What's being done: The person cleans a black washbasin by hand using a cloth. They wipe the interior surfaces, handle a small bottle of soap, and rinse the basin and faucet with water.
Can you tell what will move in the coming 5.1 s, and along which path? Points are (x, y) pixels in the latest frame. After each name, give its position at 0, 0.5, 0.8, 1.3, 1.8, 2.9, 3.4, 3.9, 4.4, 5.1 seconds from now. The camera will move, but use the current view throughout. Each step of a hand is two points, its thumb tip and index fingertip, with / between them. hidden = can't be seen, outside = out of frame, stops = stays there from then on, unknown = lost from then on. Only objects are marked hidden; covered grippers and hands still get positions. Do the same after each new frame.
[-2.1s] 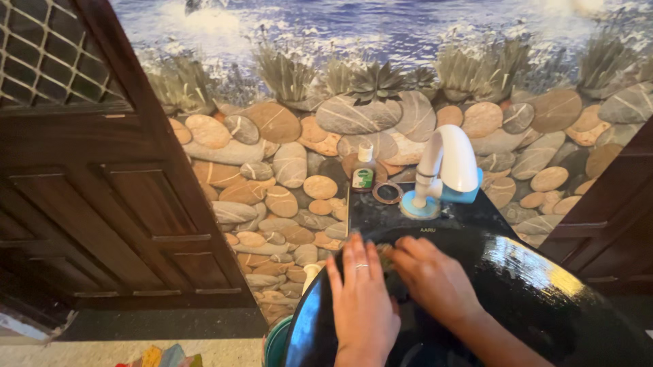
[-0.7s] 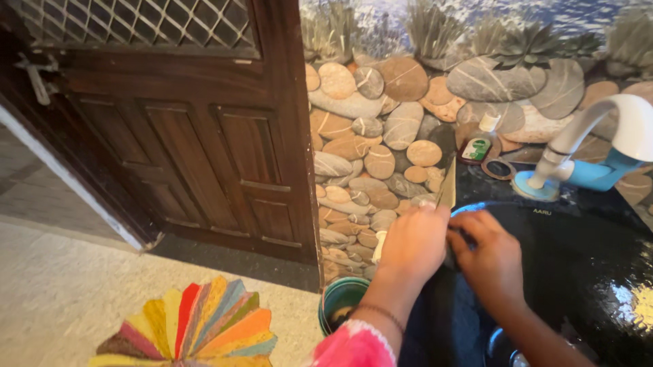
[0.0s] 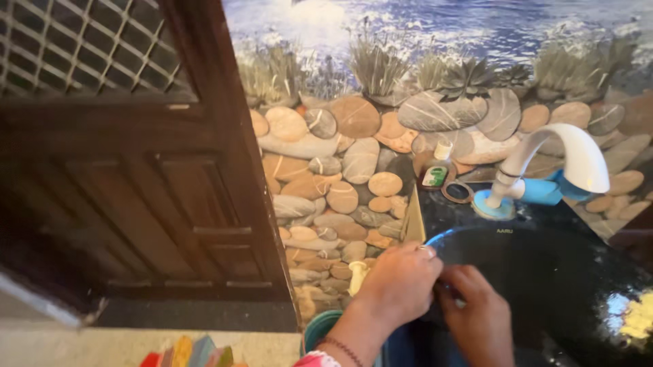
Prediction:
dark grey cleaning cloth: (441, 290) (445, 288) (500, 306) (601, 339) outside outside outside outside outside outside
left hand: (427, 285)/(430, 278) (436, 270)/(437, 268) (454, 283)/(455, 275) (552, 277)/(546, 272) outside outside outside outside outside outside
right hand: (438, 285)/(439, 271) (442, 285)/(445, 270) (456, 296)/(458, 270) (571, 304)/(558, 270) outside outside outside outside outside outside

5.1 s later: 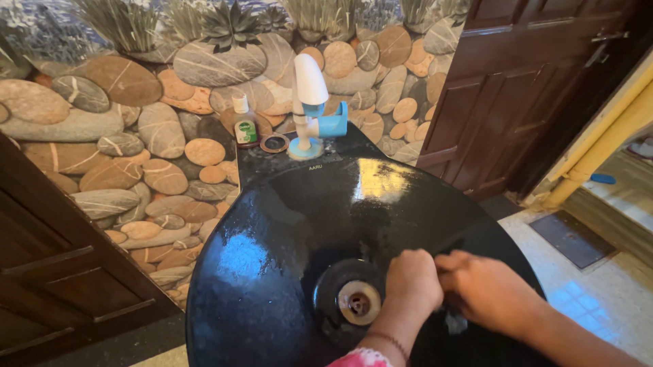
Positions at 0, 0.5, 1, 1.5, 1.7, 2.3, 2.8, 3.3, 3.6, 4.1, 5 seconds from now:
dark grey cleaning cloth: (453, 314) (466, 340) (469, 327) (445, 337) (430, 355) (354, 363) hidden hidden hidden (395, 348) outside
left hand: (432, 296)/(425, 280) (445, 326)/(433, 302) (443, 299)/(439, 291) (421, 305)/(416, 298) (406, 346)/(399, 324) (343, 336)/(340, 320) (302, 262)/(305, 261) (317, 291)/(321, 290) (330, 262)/(328, 261) (378, 310)/(380, 309) (381, 325)/(382, 326)
right hand: (450, 305)/(441, 300) (470, 333)/(461, 329) (471, 318)/(454, 304) (454, 331)/(435, 313) (426, 347)/(417, 336) outside/(322, 340) (297, 281)/(295, 257) (311, 303)/(307, 282) (330, 285)/(318, 268) (404, 336)/(394, 315) (395, 353)/(381, 333)

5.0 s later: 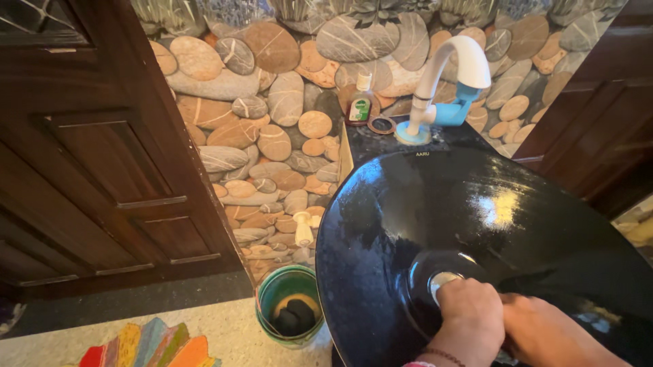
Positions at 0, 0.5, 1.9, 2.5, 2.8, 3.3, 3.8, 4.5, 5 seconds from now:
dark grey cleaning cloth: (505, 355) hidden (379, 305) (420, 338) (371, 332) outside outside outside outside
left hand: (484, 310)/(483, 312) (418, 281)/(418, 277) (366, 265)/(368, 253) (412, 309)/(414, 295) (356, 301)/(362, 279) (471, 329)/(469, 325) (403, 318)/(406, 309) (513, 365)/(509, 359) outside/(481, 364)
right hand: (507, 338)/(489, 317) (427, 306)/(424, 285) (368, 294)/(357, 277) (418, 347)/(401, 315) (366, 320)/(358, 304) outside/(470, 345) (402, 351)/(406, 337) outside outside

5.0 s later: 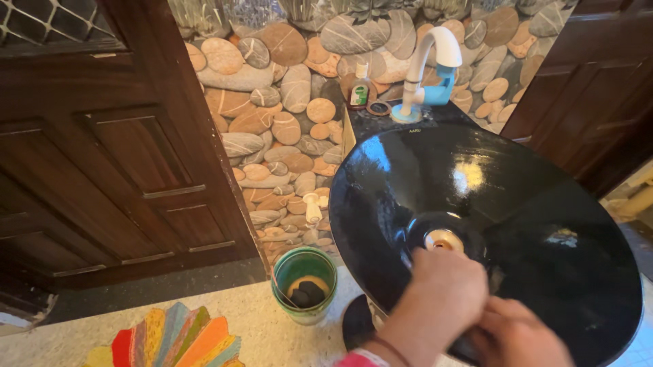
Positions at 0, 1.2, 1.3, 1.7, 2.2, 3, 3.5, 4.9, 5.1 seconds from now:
dark grey cleaning cloth: (469, 341) (424, 300) (443, 308) (543, 319) hidden hidden (441, 297) (403, 142) (397, 130)
left hand: (471, 294)/(469, 286) (431, 253)/(431, 246) (449, 270)/(450, 261) (530, 287)/(528, 285) (425, 228)/(423, 226) (461, 249)/(460, 250) (440, 276)/(430, 251) (390, 128)/(389, 130) (386, 117)/(385, 122)
right hand: (473, 332)/(469, 313) (414, 294)/(419, 278) (450, 313)/(443, 294) (540, 324)/(537, 310) (489, 311)/(485, 295) (466, 283)/(472, 276) (446, 302)/(431, 271) (399, 143)/(397, 127) (396, 128)/(392, 112)

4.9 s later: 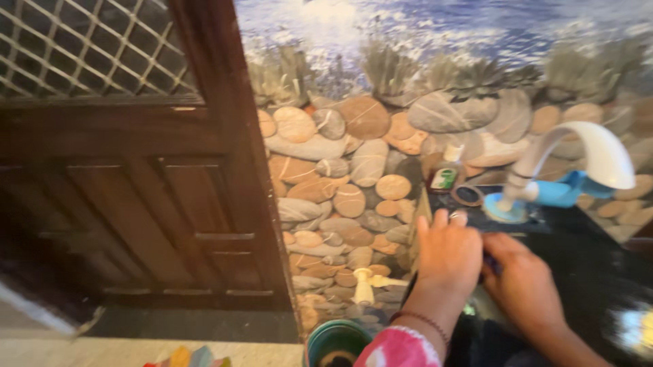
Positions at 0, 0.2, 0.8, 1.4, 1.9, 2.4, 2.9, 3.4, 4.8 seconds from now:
dark grey cleaning cloth: (488, 265) (482, 247) (468, 228) (465, 226) (511, 236) (563, 230) (545, 240) (533, 235) hidden
left hand: (472, 243)/(469, 242) (467, 226)/(465, 229) (452, 207)/(449, 210) (450, 216)/(451, 213) (499, 228)/(497, 232) (547, 234)/(540, 231) (528, 235)/(519, 216) (520, 233)/(513, 224) (519, 248)/(512, 221)
right hand: (482, 264)/(482, 243) (480, 244)/(476, 222) (475, 223)/(465, 205) (469, 225)/(460, 212) (513, 244)/(507, 226) (556, 227)/(545, 211) (553, 248)/(539, 210) (537, 238)/(520, 202) (549, 218)/(548, 211)

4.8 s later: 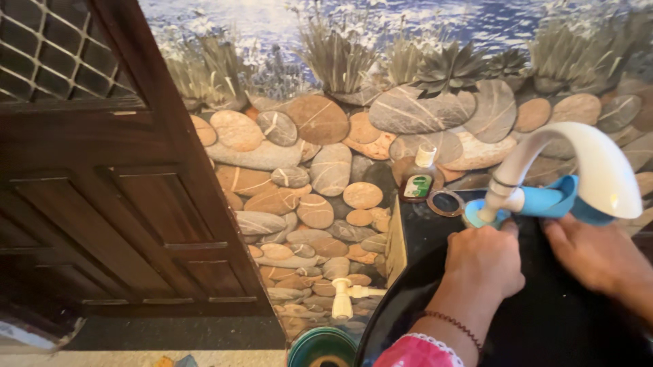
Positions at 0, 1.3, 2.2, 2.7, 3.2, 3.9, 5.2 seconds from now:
dark grey cleaning cloth: hidden (521, 269) (455, 239) (462, 240) (471, 238) (433, 227) (437, 192)
bunch of metal bangles: (445, 203) (445, 203) (445, 203) (449, 200) (427, 212) (390, 231) (428, 217)
small soap bottle with green label: (418, 178) (418, 178) (418, 178) (418, 178) (418, 178) (418, 178) (440, 178)
left hand: (508, 268)/(502, 234) (495, 271)/(496, 237) (443, 244)/(437, 229) (446, 216)/(445, 216) (448, 251)/(451, 236) (387, 212)/(381, 196) (424, 206)/(404, 187)
right hand: (549, 228)/(550, 217) (530, 266)/(527, 248) (462, 248)/(446, 219) (461, 243)/(458, 224) (480, 234)/(476, 221) (443, 231)/(435, 212) (450, 212)/(444, 206)

